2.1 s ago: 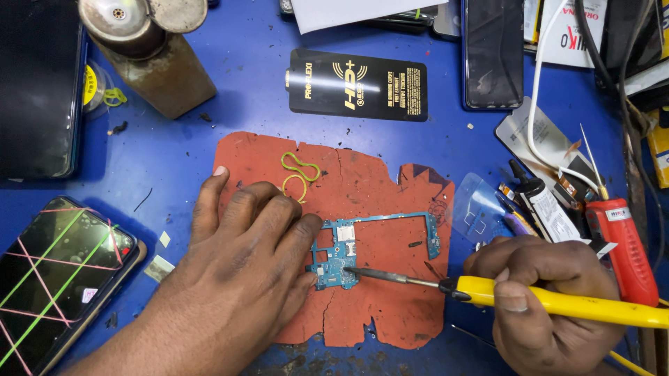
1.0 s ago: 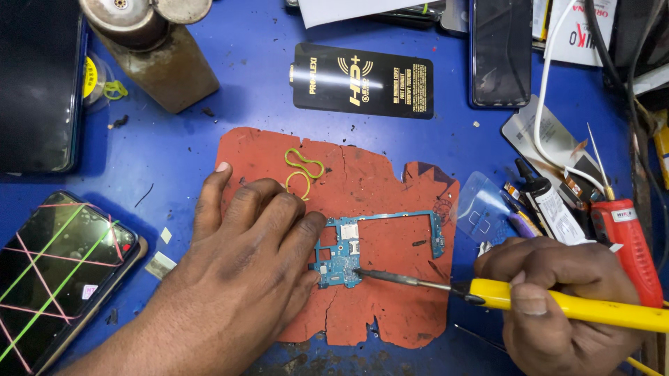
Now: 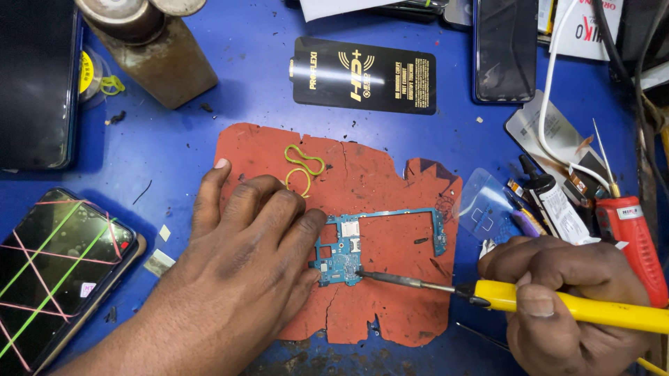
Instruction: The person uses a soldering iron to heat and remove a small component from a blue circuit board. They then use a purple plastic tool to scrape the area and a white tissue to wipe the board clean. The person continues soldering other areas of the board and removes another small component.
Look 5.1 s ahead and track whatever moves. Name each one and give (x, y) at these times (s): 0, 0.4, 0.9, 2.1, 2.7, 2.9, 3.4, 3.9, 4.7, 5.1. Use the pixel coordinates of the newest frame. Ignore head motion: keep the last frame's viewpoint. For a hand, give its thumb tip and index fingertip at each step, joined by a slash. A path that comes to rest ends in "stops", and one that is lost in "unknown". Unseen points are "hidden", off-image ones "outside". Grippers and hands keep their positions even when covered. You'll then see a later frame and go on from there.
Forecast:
yellow soldering iron: (510, 298) (509, 299) (508, 298) (509, 301) (505, 303) (506, 300) (577, 290) outside outside (654, 229)
purple plastic brush: (528, 223) (528, 223) (528, 223) (528, 223) (528, 223) (528, 223) (528, 223) (528, 223) (528, 223) (542, 241)
left hand: (314, 281)/(312, 216) (313, 283)/(312, 216) (312, 283)/(311, 217) (313, 283)/(314, 217) (315, 283)/(314, 215) (314, 281)/(312, 215) (313, 274)/(315, 211) (306, 259)/(314, 205) (311, 255)/(318, 202) (307, 248)/(309, 208)
right hand: (529, 284)/(530, 305) (525, 285)/(532, 304) (525, 285)/(533, 293) (529, 290)/(541, 290) (521, 286)/(528, 297) (519, 291)/(529, 285) (609, 286)/(585, 282) outside outside (592, 269)/(590, 252)

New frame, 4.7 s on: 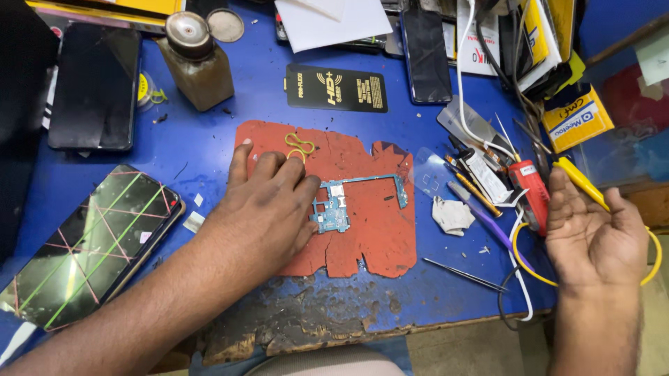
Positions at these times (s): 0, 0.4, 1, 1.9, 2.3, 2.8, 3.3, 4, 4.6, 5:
yellow soldering iron: (570, 172) (550, 182) stops
purple plastic brush: (491, 225) (494, 226) (340, 64) (366, 80) (418, 230) (424, 239) (409, 247) (404, 235) (416, 230) (399, 235)
left hand: (308, 230)/(312, 186) (305, 224)/(305, 191) (315, 227)/(312, 200) (308, 221)/(310, 196) (310, 223)/(310, 203) (314, 229)/(315, 204) (307, 227)/(313, 203) (301, 225)/(311, 200) stops
right hand: (616, 186)/(572, 172) (525, 228)/(523, 218) (339, 74)/(336, 57) (354, 88)/(350, 71) (405, 234)/(398, 217) (397, 245)/(390, 228) (386, 250)/(382, 234) (384, 242)/(378, 225) (386, 234)/(379, 219) (382, 241)/(382, 228)

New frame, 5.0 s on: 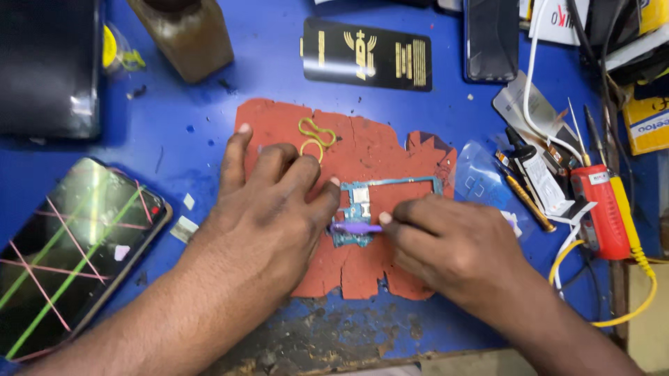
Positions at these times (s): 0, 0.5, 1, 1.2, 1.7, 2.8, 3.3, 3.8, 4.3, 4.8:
purple plastic brush: (418, 228) (413, 242) (414, 235) (419, 221) (418, 224) (423, 235) (423, 228) (418, 231) (412, 228) (410, 245)
right hand: (403, 248)/(405, 233) (398, 260)/(396, 245) (401, 253)/(400, 237) (399, 240)/(399, 227) (403, 243)/(400, 228) (400, 250)/(398, 236) (399, 243)/(398, 228) (400, 246)/(393, 229) (387, 246)/(383, 229) (401, 259)/(394, 242)

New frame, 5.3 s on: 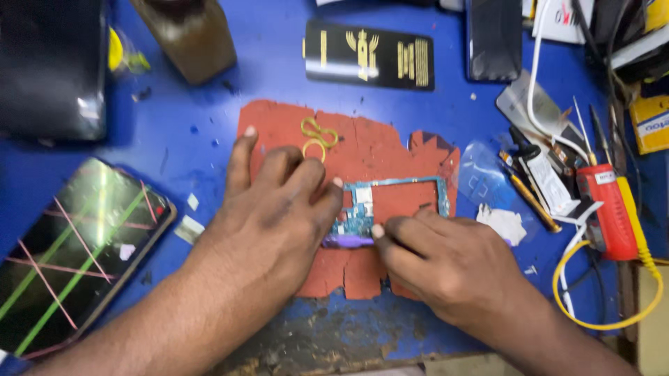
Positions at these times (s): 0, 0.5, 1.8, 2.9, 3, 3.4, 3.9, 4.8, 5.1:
purple plastic brush: (408, 241) (411, 227) (412, 259) (565, 213) (555, 230) stops
crumpled white tissue: (502, 223) (502, 223) (502, 223) (502, 223) (502, 223) (519, 294) (364, 222) (362, 216) (358, 219)
left hand: (308, 225)/(333, 187) (314, 229)/(327, 197) (303, 230)/(324, 196) (293, 227)/(324, 185) (296, 226)/(325, 183) (296, 228)/(325, 185) (311, 232)/(341, 191) (315, 236)/(343, 188) (314, 234)/(345, 195)
right hand: (400, 257)/(394, 240) (399, 245)/(398, 231) (402, 283)/(401, 247) (552, 221)/(562, 206) (512, 241)/(528, 224) (524, 283)/(532, 291) (384, 261)/(363, 219) (386, 248)/(369, 221) (379, 261)/(359, 234)

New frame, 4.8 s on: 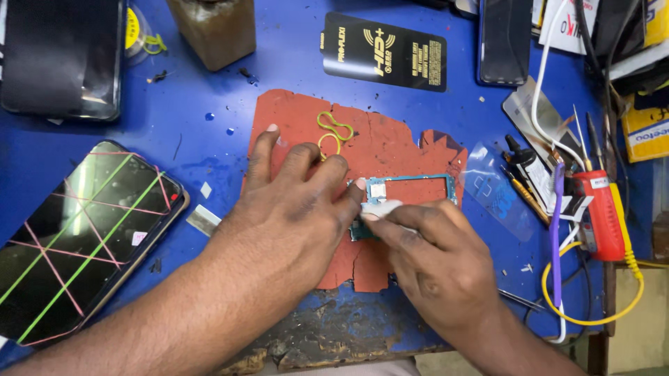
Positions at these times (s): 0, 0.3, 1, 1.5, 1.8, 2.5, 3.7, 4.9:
crumpled white tissue: (379, 210) (377, 213) (373, 213) (380, 214) (374, 213) (381, 224) (479, 216) (442, 202)
left hand: (323, 229)/(353, 183) (322, 227)/(353, 190) (325, 227)/(352, 187) (316, 227)/(356, 181) (310, 227)/(354, 181) (307, 230)/(357, 180) stops
right hand: (391, 244)/(377, 216) (383, 257)/(367, 229) (374, 254)/(357, 224) (381, 238)/(365, 213) (382, 236)/(373, 214) (381, 259)/(370, 237) (495, 225)/(495, 197) outside

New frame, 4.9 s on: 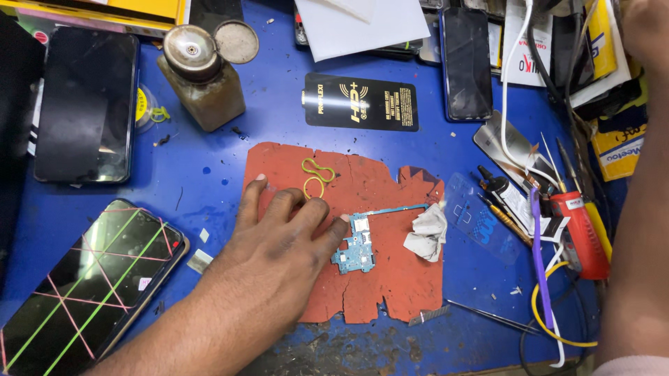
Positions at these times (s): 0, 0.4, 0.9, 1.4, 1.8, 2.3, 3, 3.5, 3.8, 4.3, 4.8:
yellow soldering iron: (593, 214) (593, 214) (593, 214) (593, 214) (598, 221) (588, 215) outside (592, 202) (552, 163) (505, 227) (491, 224)
crumpled white tissue: (426, 233) (426, 233) (469, 223) (478, 222) stops
left hand: (301, 267)/(338, 217) (307, 264)/(333, 226) (335, 273)/(334, 221) (332, 272)/(334, 220) (340, 270)/(339, 213) (332, 269)/(334, 219) (331, 268)/(333, 213) (326, 269)/(326, 216) (341, 286)/(330, 209) (337, 285)/(333, 222) (332, 288)/(330, 224)
right hand: outside (571, 149)/(562, 144) (479, 249)/(478, 227) (569, 269)/(568, 262) (575, 271)/(604, 259) (581, 237)/(596, 222) outside (653, 213)/(645, 208) (627, 156)/(568, 140) (549, 252)/(540, 233) (506, 246)/(514, 234)

